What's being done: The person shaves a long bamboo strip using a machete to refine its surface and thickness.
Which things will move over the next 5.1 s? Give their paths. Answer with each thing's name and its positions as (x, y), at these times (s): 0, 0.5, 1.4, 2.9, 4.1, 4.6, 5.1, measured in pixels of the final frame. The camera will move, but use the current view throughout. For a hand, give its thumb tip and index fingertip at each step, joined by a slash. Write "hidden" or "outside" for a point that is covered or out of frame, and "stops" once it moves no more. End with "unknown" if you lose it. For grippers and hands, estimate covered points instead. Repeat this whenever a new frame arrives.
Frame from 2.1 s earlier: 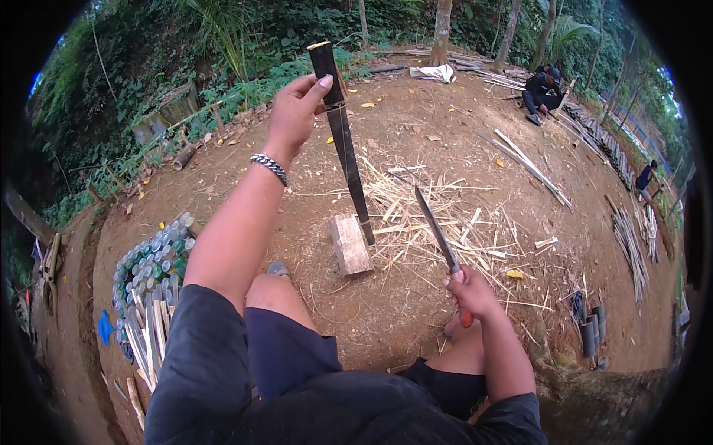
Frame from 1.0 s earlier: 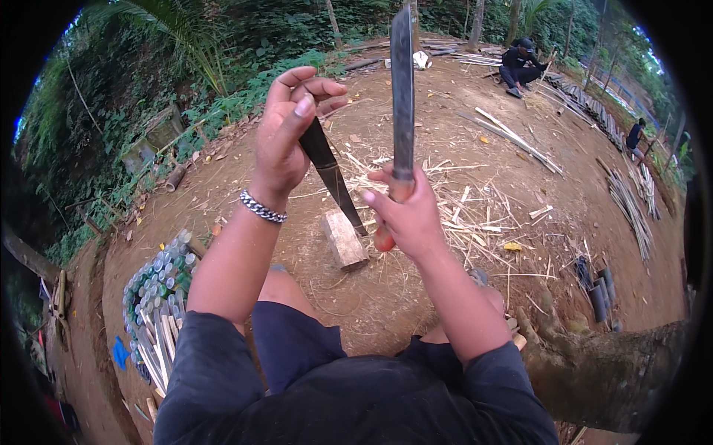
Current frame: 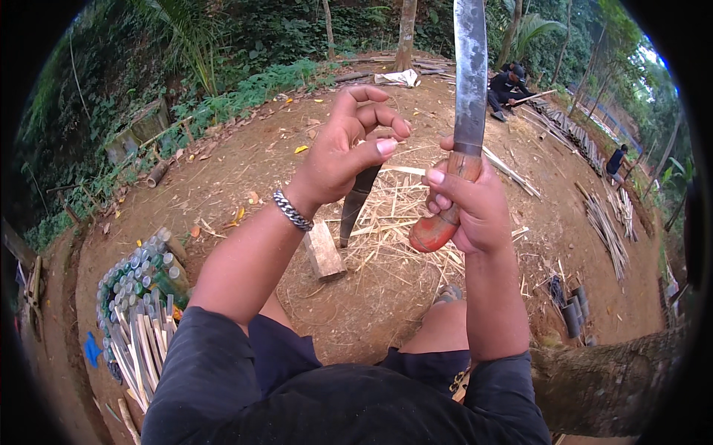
long bamboo strip: (359, 195) (359, 224) (315, 178) (317, 254) (330, 267) (321, 264) (323, 267)
machete with reddish handle: (469, 122) (496, 130) (424, 199) (295, 257) (302, 267) (286, 276) (311, 272)
left hand: (390, 143)/(387, 99) (420, 167)/(417, 145) (296, 99)/(302, 108) (263, 280)/(260, 296) (282, 304)/(285, 311) (265, 302)/(275, 302) (268, 304)/(285, 316)
right hand: (432, 175)/(444, 145) (458, 192)/(470, 156) (397, 247)/(409, 236) (312, 315)/(321, 299) (333, 321)/(335, 313) (324, 325)/(326, 318) (332, 323)/(336, 315)

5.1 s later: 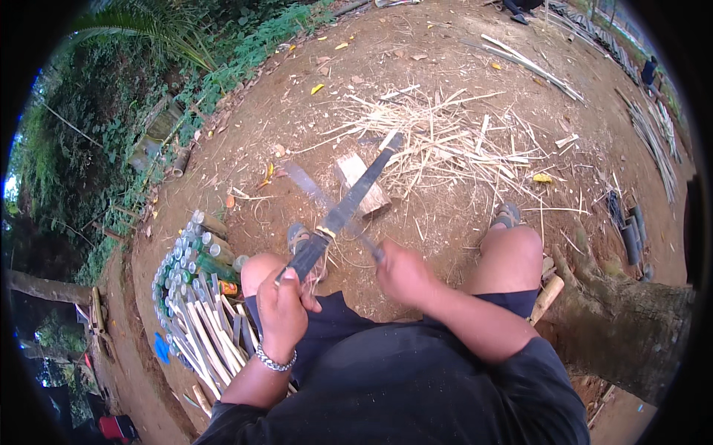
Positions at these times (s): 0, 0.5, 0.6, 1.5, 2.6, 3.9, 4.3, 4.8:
long bamboo strip: (343, 210) (352, 217) (351, 217) (321, 212) (326, 154) (320, 162) (316, 165) (312, 157)
machete with reddish handle: (338, 216) (319, 235) (324, 232) (412, 178) (375, 168) (380, 168) (370, 167) (403, 183)
left hand: (285, 269)/(309, 277) (307, 279)/(320, 290) (310, 279)/(319, 294) (207, 269)/(226, 264) (146, 174)/(175, 177) (143, 188)/(174, 190) (140, 188)/(171, 185) (147, 187)/(175, 176)
right hand: (371, 271)/(375, 261) (376, 267)/(377, 261) (378, 261)/(379, 256) (423, 234)/(427, 228) (383, 192)/(385, 192) (383, 193)/(383, 190) (384, 193)/(384, 191) (407, 210)/(409, 210)

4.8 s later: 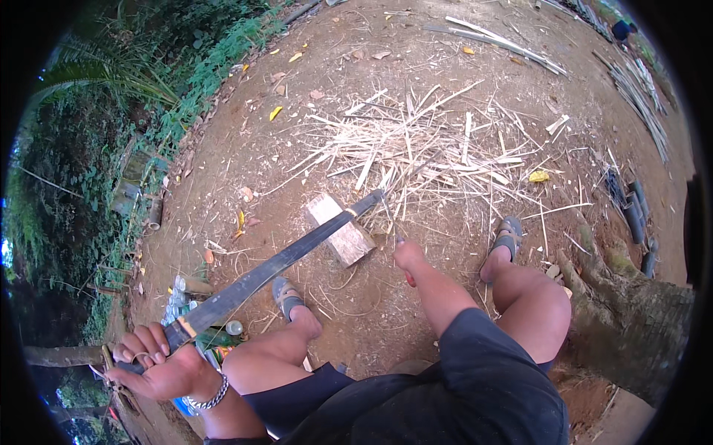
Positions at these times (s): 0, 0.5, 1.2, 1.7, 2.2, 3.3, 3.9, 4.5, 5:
long bamboo strip: (267, 270) (225, 307) (234, 325) (245, 294) (264, 259) (250, 230) (173, 297) (206, 291) (267, 305)
machete with reddish handle: (391, 219) (414, 236) (283, 242) (303, 238) (345, 224) (398, 216) (379, 238) (385, 233) (323, 240)
left hand: (111, 371)/(129, 353) (98, 385)/(96, 348) (106, 395)/(123, 366) (102, 396)/(117, 369) (81, 360)/(103, 343) (67, 266)/(86, 261) unknown
right hand: (399, 250)/(402, 248) (409, 265)/(416, 262) (326, 285)/(329, 272) (341, 278)/(341, 267) (372, 258)/(367, 247) (403, 243)/(408, 241) (386, 272)/(390, 268) (388, 273)/(393, 266) (361, 285)/(362, 275)

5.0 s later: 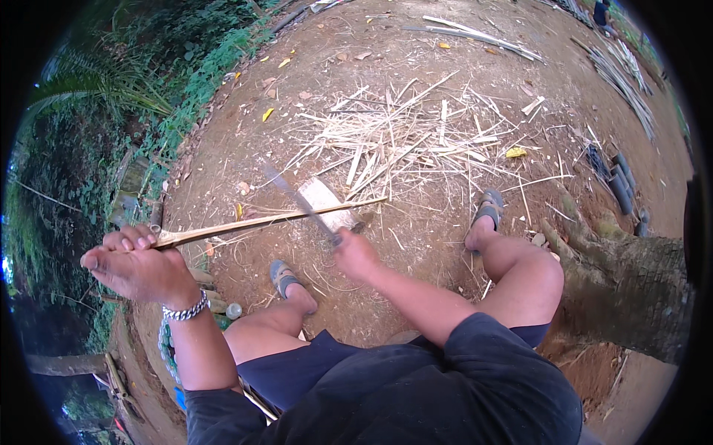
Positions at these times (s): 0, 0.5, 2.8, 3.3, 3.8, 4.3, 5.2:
long bamboo strip: (256, 222) (273, 221) (264, 251) (267, 243) (268, 238) (272, 232) (273, 231)
machete with reddish handle: (309, 208) (335, 206) (321, 230) (359, 220) (340, 227) (327, 231) (339, 216)
left hand: (85, 262)/(111, 251) (81, 285)/(114, 267) (107, 344)/(136, 315) (105, 331)/(135, 306) (95, 316)/(124, 298) (81, 278)/(113, 274) (89, 266)/(114, 270)
right hand: (345, 246)/(345, 239) (362, 239)/(360, 234) (349, 268)/(348, 259) (374, 257)/(371, 247) (367, 252)/(363, 244) (380, 244)/(378, 241) (368, 245)/(369, 241)

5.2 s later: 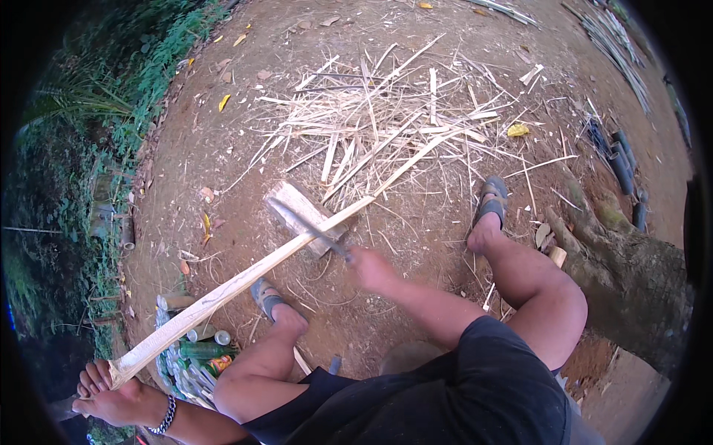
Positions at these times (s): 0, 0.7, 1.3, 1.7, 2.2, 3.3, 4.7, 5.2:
long bamboo strip: (238, 283) (238, 295) (238, 299) (233, 304) (237, 301) (239, 287) hidden (248, 423)
machete with reddish handle: (316, 233) (252, 272) (266, 264) (290, 250) (334, 225) (401, 221) (274, 290) (317, 271)
left hand: (70, 396)/(91, 394) (79, 405)/(104, 409) (83, 411)/(106, 412) (85, 419)/(105, 415) (83, 414)/(105, 415) (76, 401)/(94, 400) unknown
right hand: (356, 265)/(356, 258) (307, 300)/(307, 291) (321, 292)/(318, 280) (338, 283)/(338, 272) (362, 266)/(362, 258) (411, 252)/(413, 248) (325, 349)/(322, 330) (347, 324)/(345, 308)

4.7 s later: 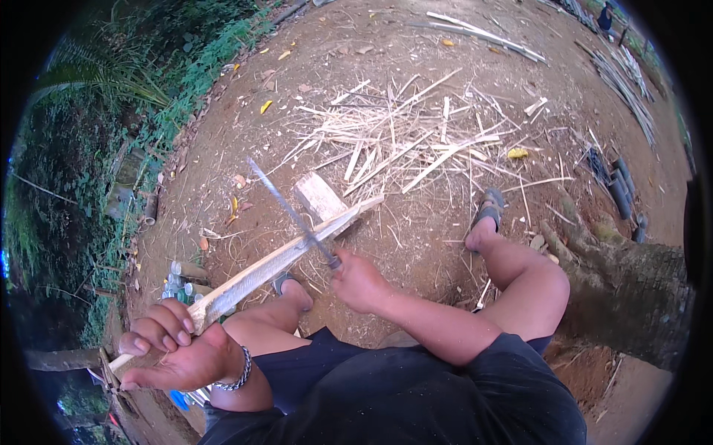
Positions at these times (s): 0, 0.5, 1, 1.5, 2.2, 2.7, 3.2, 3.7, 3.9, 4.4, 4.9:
long bamboo strip: hidden (267, 266) (263, 249) (267, 235) (271, 225) (268, 229) (265, 236) (275, 230) (273, 231) (273, 225) (265, 232)
machete with reddish handle: (301, 224) (335, 221) (279, 248) (373, 212) (392, 219) (390, 214) (287, 221) (374, 218) (351, 215) (384, 209) (396, 223)
right hand: (332, 281)/(332, 267) (352, 270)/(353, 258) (340, 271)/(337, 257) (373, 242)/(373, 238) (389, 239)/(389, 234) (399, 239)/(403, 238) (335, 244)/(332, 233) (382, 240)/(383, 236) (380, 241)/(380, 235) (396, 233)/(397, 230) (404, 249)/(407, 247)

